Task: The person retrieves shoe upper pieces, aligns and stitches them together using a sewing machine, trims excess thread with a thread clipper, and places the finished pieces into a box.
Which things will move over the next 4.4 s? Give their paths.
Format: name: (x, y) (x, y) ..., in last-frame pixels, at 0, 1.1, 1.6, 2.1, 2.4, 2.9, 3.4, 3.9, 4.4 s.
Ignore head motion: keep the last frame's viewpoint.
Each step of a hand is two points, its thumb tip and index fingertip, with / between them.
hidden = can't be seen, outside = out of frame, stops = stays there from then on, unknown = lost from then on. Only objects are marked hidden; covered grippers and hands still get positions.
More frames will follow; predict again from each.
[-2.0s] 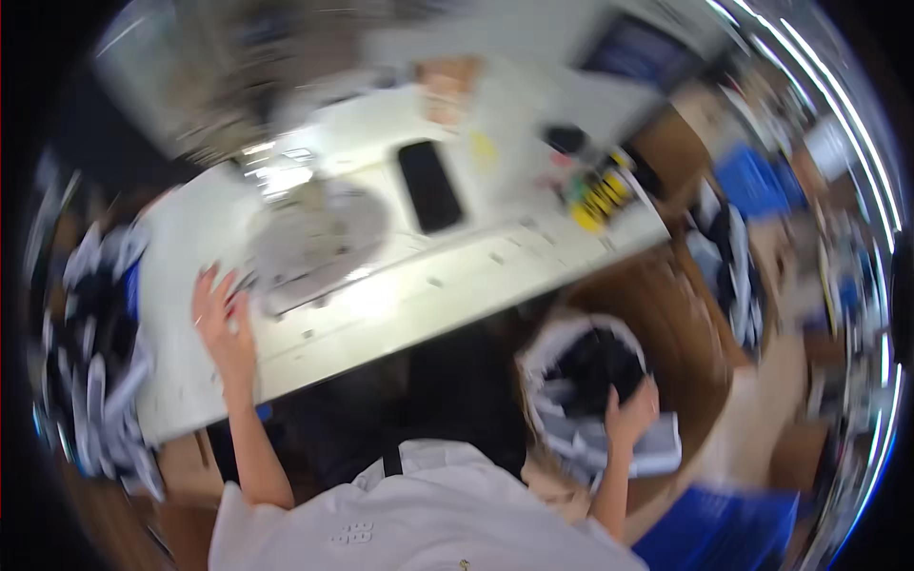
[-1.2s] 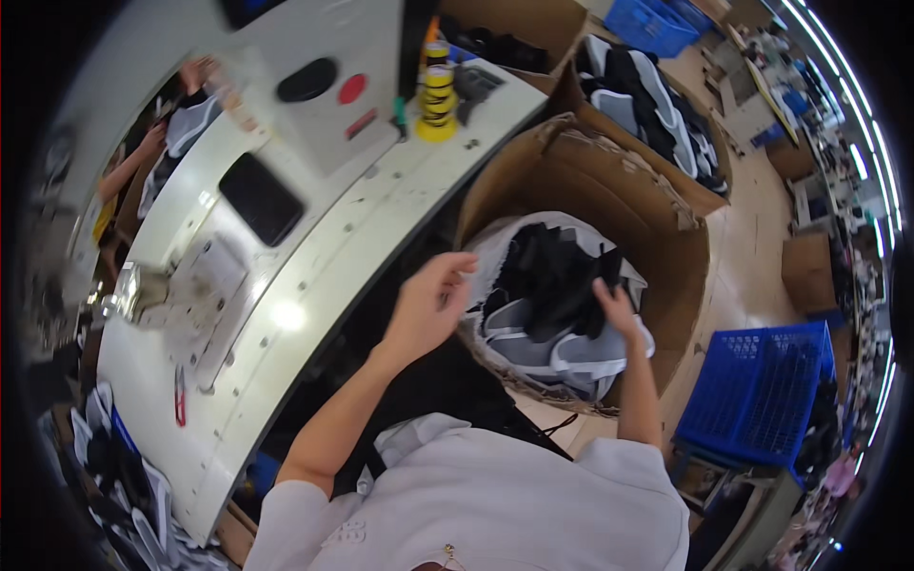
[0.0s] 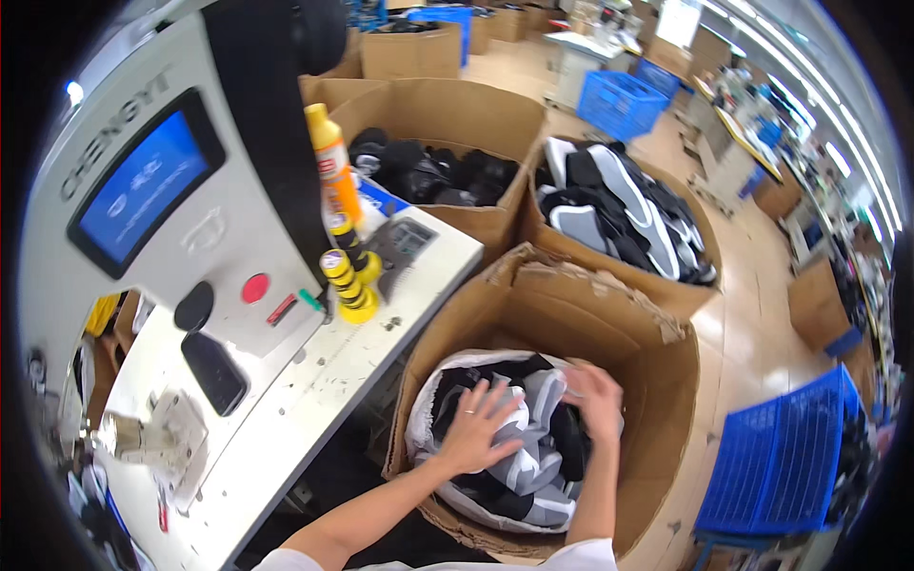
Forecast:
black and grey shoe upper with white trim: (531, 428) (531, 428) (531, 428) (527, 412) (556, 454) (538, 433) hidden hidden hidden
white woven sack: (503, 440) (550, 444) (590, 473) (287, 537) stops
left hand: (519, 445)/(520, 398) (505, 490)/(519, 461) (497, 497)/(518, 464) (490, 506)/(507, 475) (455, 498)/(470, 483) (371, 528)/(376, 517) (152, 570)/(139, 561) unknown
right hand: (582, 376)/(575, 366) (647, 444)/(651, 437) (666, 390)/(666, 375) (513, 445)/(542, 415) (594, 473)/(611, 446) (535, 459)/(554, 452) (471, 397)/(491, 379) (257, 517)/(258, 500) (146, 527)/(135, 500)

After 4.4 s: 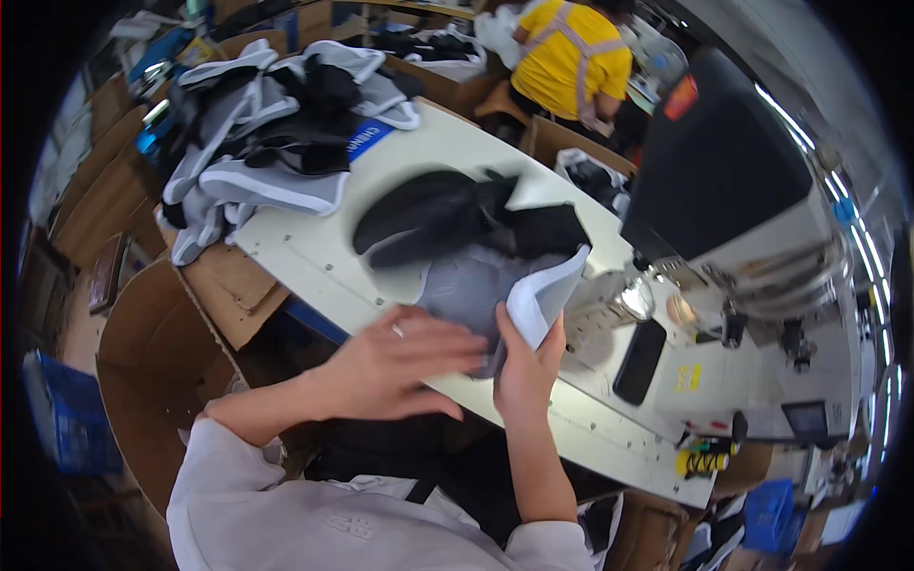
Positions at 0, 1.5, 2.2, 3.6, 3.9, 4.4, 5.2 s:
black and grey shoe upper with white trim: (478, 257) (531, 214) (546, 262) (606, 310) (609, 313) (620, 320) (623, 324)
left hand: (455, 414)/(464, 364) (524, 146)/(530, 122) (553, 214)/(566, 196) (593, 304)/(619, 287) (592, 310)/(617, 287) (583, 300)/(609, 289) (586, 292)/(614, 279)
right hand: (502, 313)/(527, 289) (632, 263)/(632, 269) (652, 276)/(655, 278) (639, 337)/(636, 334) (619, 341)/(626, 317) (616, 328)/(633, 309) (617, 321)/(630, 306)

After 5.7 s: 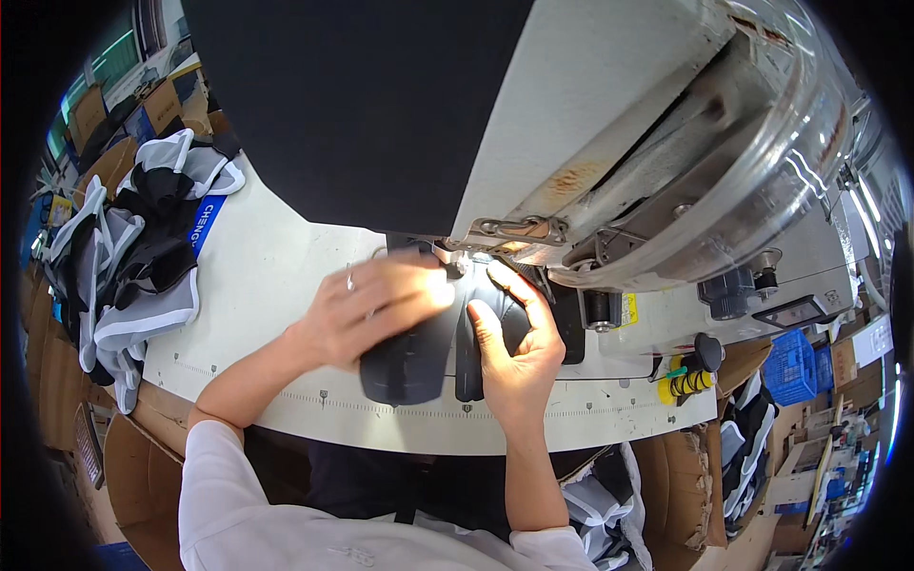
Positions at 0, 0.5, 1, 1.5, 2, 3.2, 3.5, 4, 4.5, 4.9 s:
black and grey shoe upper with white trim: (440, 328) (454, 319) (456, 298) (451, 279) (449, 262) (450, 263) (424, 259) (328, 260) (328, 314) (292, 371)
red thread clipper: (298, 325) (298, 325) (298, 325) (298, 325) (298, 325) (298, 325) (298, 325) (274, 316) (265, 312) (189, 341)
left hand: (417, 328)/(442, 296) (440, 349)/(453, 313) (419, 354)/(446, 314) (431, 325)/(440, 309) (433, 312)/(440, 295) (430, 276)/(437, 269) (411, 281)/(425, 243) (308, 288)/(280, 221) (269, 367)/(258, 318) (252, 358)/(254, 316)
right hand: (475, 312)/(494, 279) (477, 304)/(496, 269) (480, 307)/(505, 271) (479, 305)/(506, 267) (484, 311)/(511, 276) (477, 302)/(490, 285) (480, 308)/(494, 287) (362, 325)/(372, 293) (378, 355)/(372, 328) (394, 373)/(403, 344)

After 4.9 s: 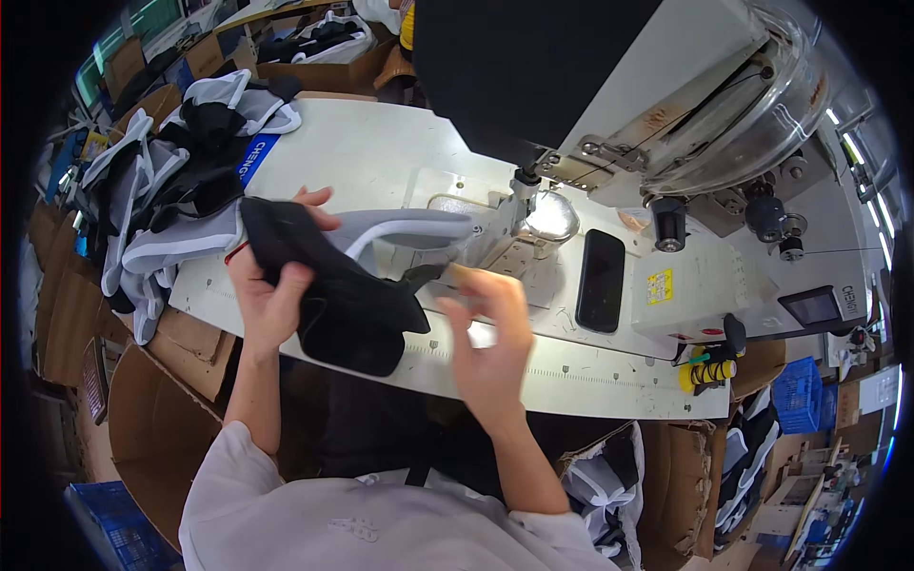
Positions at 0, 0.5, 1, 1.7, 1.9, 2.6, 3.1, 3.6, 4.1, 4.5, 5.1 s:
black and grey shoe upper with white trim: (350, 285) (395, 296) (491, 286) (487, 280) (486, 277) (500, 267) (512, 300) (495, 311) (487, 318) (497, 324) (506, 303)
red thread clipper: (236, 254) (235, 256) (253, 243) stops
left hand: (311, 266)/(318, 228) (305, 289)/(332, 290) (482, 245)/(460, 267) (481, 234)/(462, 257) (480, 230)/(464, 254) (470, 381)/(511, 295) (485, 374)/(511, 347) (405, 344)/(452, 293) (410, 331)/(395, 274) (458, 381)/(438, 281) (434, 335)/(473, 324)
right hand: (448, 304)/(462, 276) (493, 264)/(493, 272) (548, 264)/(563, 252) (545, 254)/(546, 238) (547, 252)/(547, 235) (538, 303)/(540, 269) (557, 309)/(536, 292) (544, 306)/(530, 287) (532, 324)/(513, 292) (550, 317)/(540, 290) (565, 309)/(561, 270)

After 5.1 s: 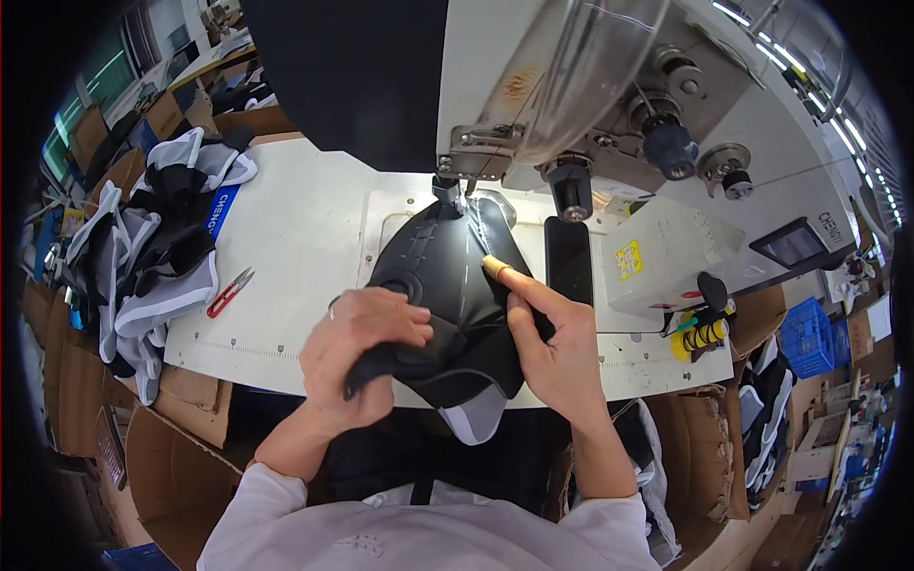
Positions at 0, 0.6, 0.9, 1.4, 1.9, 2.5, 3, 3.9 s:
black and grey shoe upper with white trim: (450, 307) (450, 291) (454, 283) (463, 276) (471, 271) (477, 264) (494, 272) (339, 218)
left hand: (385, 350)/(413, 333) (400, 354)/(431, 328) (398, 333)/(434, 308) (390, 324)/(430, 300) (392, 290)/(426, 268) (397, 284)/(430, 254) (402, 265)/(433, 233) (310, 163)/(300, 148)
right hand: (516, 302)/(505, 265) (517, 279)/(505, 247) (514, 280)/(492, 264) (520, 274)/(484, 267) (530, 246)/(529, 240) (528, 220)/(532, 221) (560, 226)/(556, 238) (523, 248)/(541, 239)

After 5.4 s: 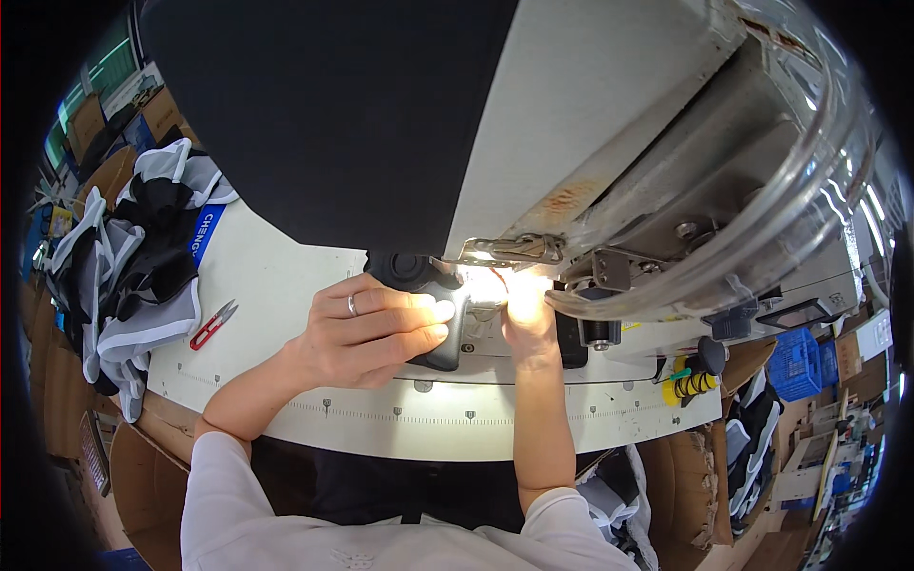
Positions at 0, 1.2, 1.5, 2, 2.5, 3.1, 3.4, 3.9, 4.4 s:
black and grey shoe upper with white trim: (421, 293) (313, 255) (318, 317) (423, 395) (415, 386) (403, 384) (405, 376) (416, 377) (447, 399)
left hand: (405, 330)/(433, 333) (276, 202)/(276, 180) (238, 183)/(251, 211) (440, 260)/(433, 253) (421, 251)/(429, 237) (425, 246)/(431, 230) (423, 224)/(429, 220) (420, 211)/(425, 193) (222, 352)/(220, 327)
right hand: (513, 282)/(491, 263) (408, 335)/(414, 319) (312, 348)/(337, 327) (436, 348)/(447, 351) (438, 315)/(446, 332) (431, 323)/(439, 317) (446, 299)/(455, 300) (464, 335)/(472, 309) (397, 445)/(401, 440)

